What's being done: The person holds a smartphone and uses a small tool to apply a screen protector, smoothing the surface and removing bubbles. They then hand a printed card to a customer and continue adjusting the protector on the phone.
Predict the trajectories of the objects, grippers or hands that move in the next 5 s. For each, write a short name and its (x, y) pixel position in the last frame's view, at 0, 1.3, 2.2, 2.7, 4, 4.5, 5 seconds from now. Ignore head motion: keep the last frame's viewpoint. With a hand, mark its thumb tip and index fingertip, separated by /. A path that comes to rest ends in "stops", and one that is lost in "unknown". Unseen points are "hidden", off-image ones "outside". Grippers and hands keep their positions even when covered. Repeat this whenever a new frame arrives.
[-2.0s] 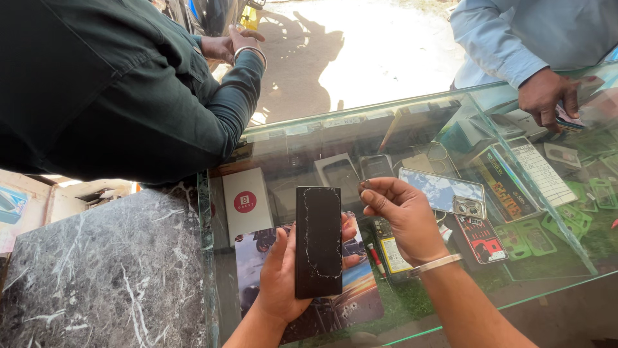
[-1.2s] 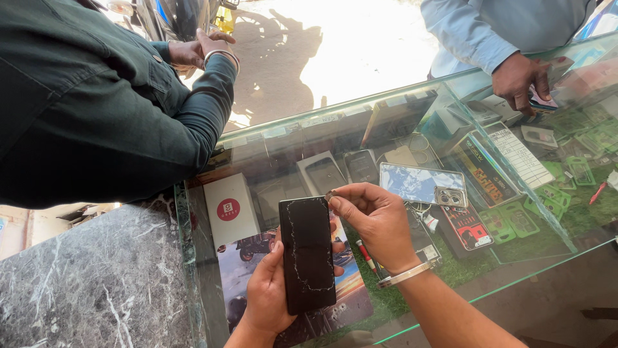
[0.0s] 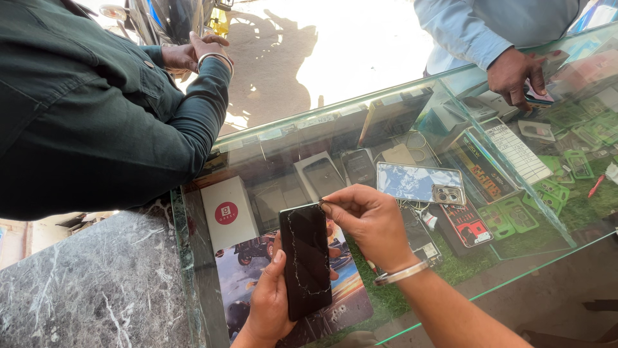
left hand: (279, 249)/(314, 230) (277, 240)/(310, 221) (281, 245)/(308, 226) (275, 241)/(307, 217) (279, 247)/(308, 227) (275, 243)/(311, 222) (278, 246)/(322, 231)

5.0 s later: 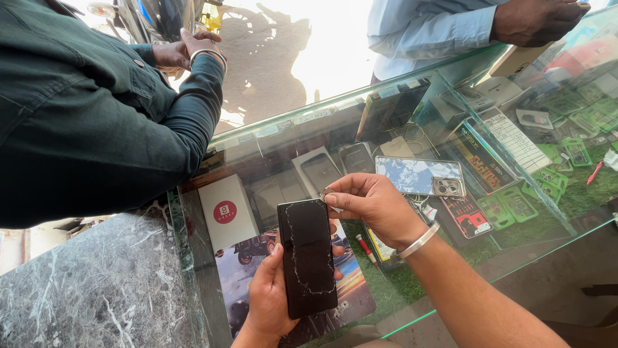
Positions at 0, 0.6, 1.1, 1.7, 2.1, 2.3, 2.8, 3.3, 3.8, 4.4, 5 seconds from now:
small thin metal blade tool: (324, 194) (323, 197) (323, 201) (319, 204) (316, 203) (318, 204) (313, 200) (317, 197) (334, 198) (329, 207) (325, 198)
left hand: (278, 244)/(322, 227) (278, 243)/(317, 225) (277, 246)/(318, 230) (278, 245)/(317, 228) (276, 244)/(317, 229) (278, 244)/(317, 229) (273, 241)/(313, 225) (272, 237)/(313, 220) (271, 239)/(311, 220) (271, 240)/(310, 221) (279, 243)/(306, 217)
right hand: (332, 198)/(327, 195) (329, 204)/(327, 197) (328, 208)/(327, 202) (328, 208)/(324, 202) (326, 210)/(321, 203) (328, 209)/(323, 203) (321, 207)/(317, 201) (327, 202)/(322, 195) (332, 203)/(339, 203) (333, 213)/(331, 192) (330, 205)/(327, 196)

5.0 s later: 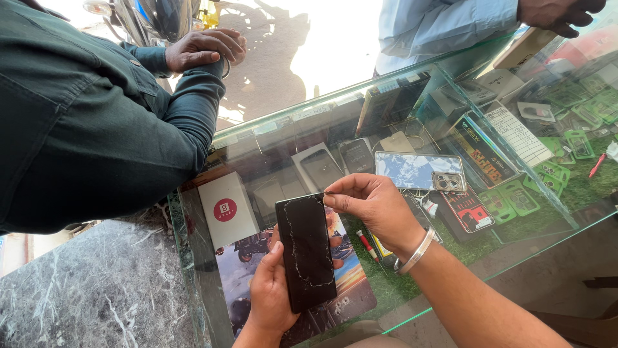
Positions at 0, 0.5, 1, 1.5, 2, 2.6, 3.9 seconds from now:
small thin metal blade tool: (324, 194) (319, 194) (320, 196) (315, 196) (312, 195) (313, 195) (307, 197)
right hand: (330, 201)/(327, 193) (326, 199)/(324, 194) (325, 202)/(324, 198) (323, 200)/(319, 194) (322, 199)/(316, 193) (323, 198)/(317, 194) (316, 197)/(310, 194)

